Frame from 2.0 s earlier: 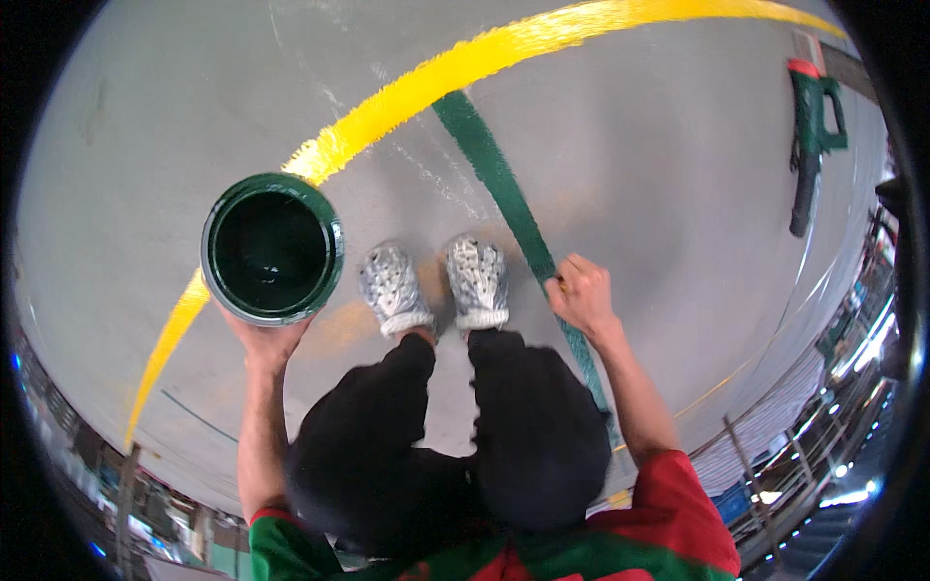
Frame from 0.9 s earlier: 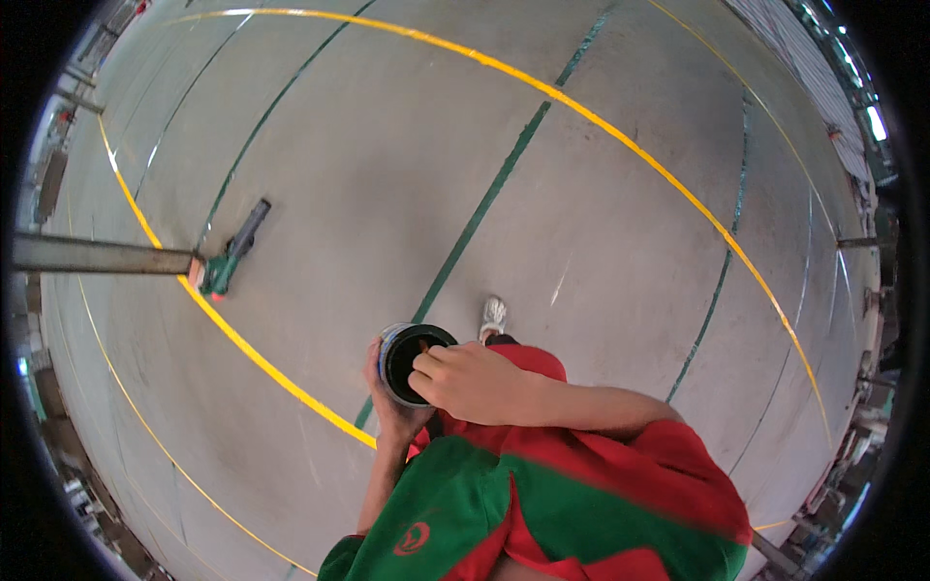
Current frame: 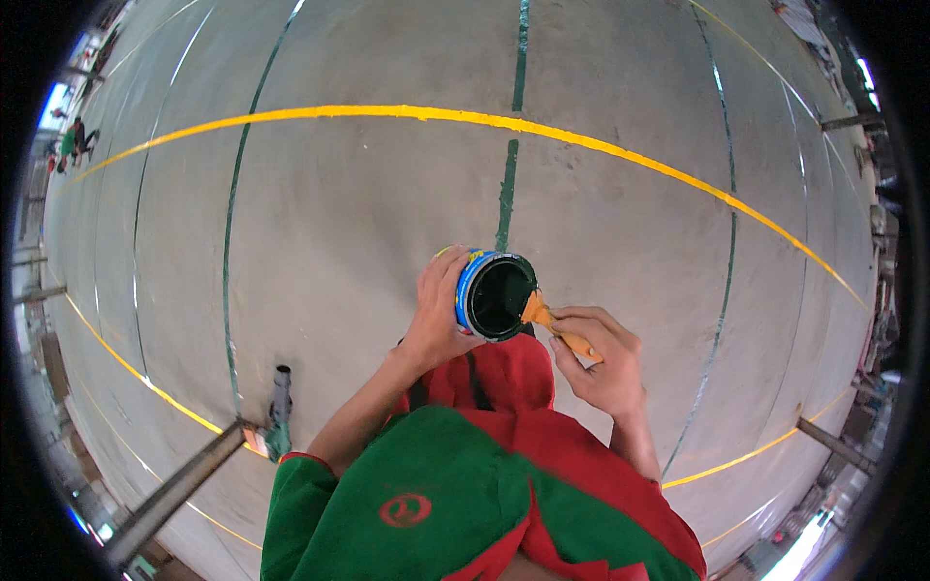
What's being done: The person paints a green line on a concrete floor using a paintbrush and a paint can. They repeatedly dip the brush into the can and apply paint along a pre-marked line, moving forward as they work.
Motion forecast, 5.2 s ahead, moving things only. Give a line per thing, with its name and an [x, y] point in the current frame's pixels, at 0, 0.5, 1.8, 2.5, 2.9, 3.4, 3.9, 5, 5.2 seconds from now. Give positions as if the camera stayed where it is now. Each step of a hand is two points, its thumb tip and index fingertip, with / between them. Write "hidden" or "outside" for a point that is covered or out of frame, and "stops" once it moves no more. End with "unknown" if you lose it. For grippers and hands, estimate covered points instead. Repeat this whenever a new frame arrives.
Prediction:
blue can of green paint: [493, 295] [482, 131] [490, 143] [470, 132] stops
wooden-handled paintbrush: [548, 320] [518, 113] [516, 147] [517, 139] [516, 137] [517, 142] [518, 135] [519, 150] [513, 167]
left hand: [494, 331]/[467, 253] [481, 162]/[477, 100] [483, 156]/[490, 126] [470, 150]/[468, 118] [468, 150]/[467, 117] unknown
right hand: [553, 340]/[557, 322] [522, 124]/[526, 110] [523, 152]/[525, 148] [516, 147]/[518, 142] [515, 144]/[517, 139] [517, 144]/[519, 141] [517, 142]/[518, 139] [518, 157]/[520, 155] [512, 169]/[514, 167]

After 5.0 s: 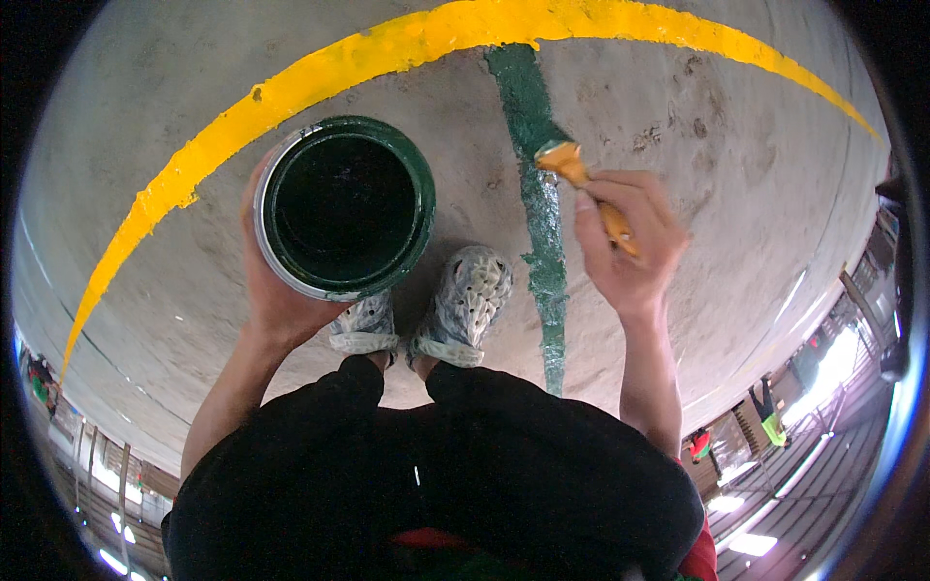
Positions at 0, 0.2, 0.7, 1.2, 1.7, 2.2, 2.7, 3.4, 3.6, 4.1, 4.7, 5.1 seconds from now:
blue can of green paint: [344, 209] [341, 208] [331, 196] [277, 110] outside outside [281, 27] [368, 210] [403, 212] [322, 178] [320, 188] [320, 194]
wooden-handled paintbrush: [574, 171] [566, 250] [564, 290] [570, 367] [560, 387] [560, 369] [627, 399] [553, 368] [458, 312] [557, 121] [546, 104] [546, 116]
left hand: [383, 283]/[279, 165] [379, 286]/[274, 166] [355, 282]/[286, 183] [306, 170]/[268, 92] [311, 41]/outside [300, 40]/outside [293, 105]/[277, 23] [382, 272]/[310, 128] [395, 264]/[344, 133] [371, 241]/[269, 132] [363, 254]/[264, 145] [362, 257]/[264, 149]
right hand: [579, 214]/[588, 208] [563, 260]/[572, 257] [560, 309]/[568, 304] [554, 383]/[560, 386] [535, 395]/[542, 392] [546, 384]/[553, 379] [616, 418]/[628, 413] [583, 416]/[619, 395] [489, 371]/[491, 363] [563, 157]/[575, 142] [547, 133]/[560, 119] [551, 133]/[561, 120]

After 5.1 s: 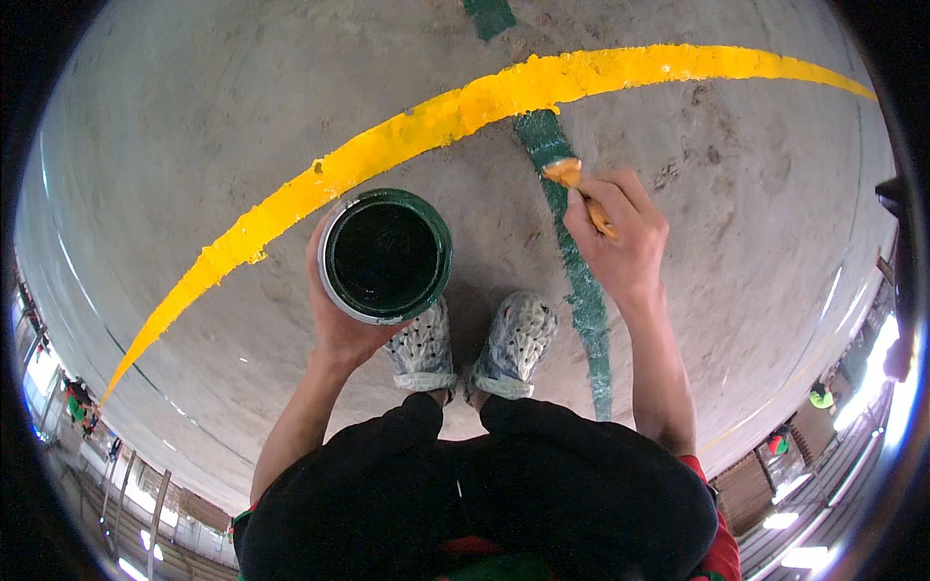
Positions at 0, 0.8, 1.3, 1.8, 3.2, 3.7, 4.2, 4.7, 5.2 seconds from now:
blue can of green paint: [385, 257] [428, 530] hidden hidden hidden hidden outside [710, 32] [707, 16]
wooden-handled paintbrush: [570, 179] hidden hidden hidden hidden hidden hidden [475, 13] [484, 34]
left hand: [423, 308]/[333, 220] [472, 558]/[182, 404] unknown

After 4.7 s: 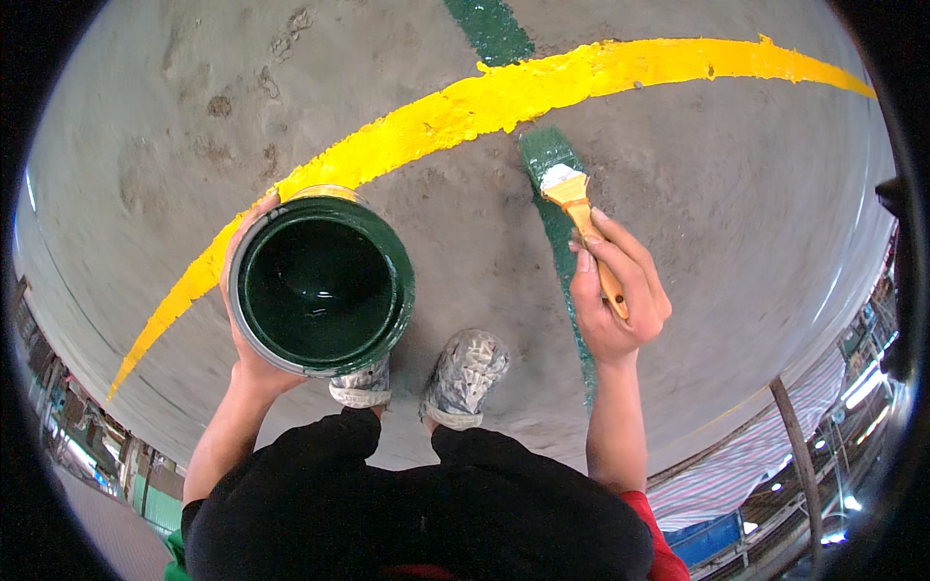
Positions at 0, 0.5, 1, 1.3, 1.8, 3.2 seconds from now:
blue can of green paint: [321, 283] [329, 299] [343, 298] [398, 274] [447, 259] [403, 257]
wooden-handled paintbrush: [577, 211] [572, 189] [579, 186] [647, 301] [532, 327] [576, 194]
left hand: [353, 342]/[256, 225] [353, 359]/[264, 244] [364, 351]/[275, 239] [402, 324]/[341, 208] [439, 304]/[408, 187] [409, 302]/[338, 188]
right hand: [578, 254]/[589, 239] [586, 234]/[594, 216] [591, 228]/[601, 215] [666, 364]/[686, 345] [546, 381]/[560, 362] [586, 235]/[592, 220]

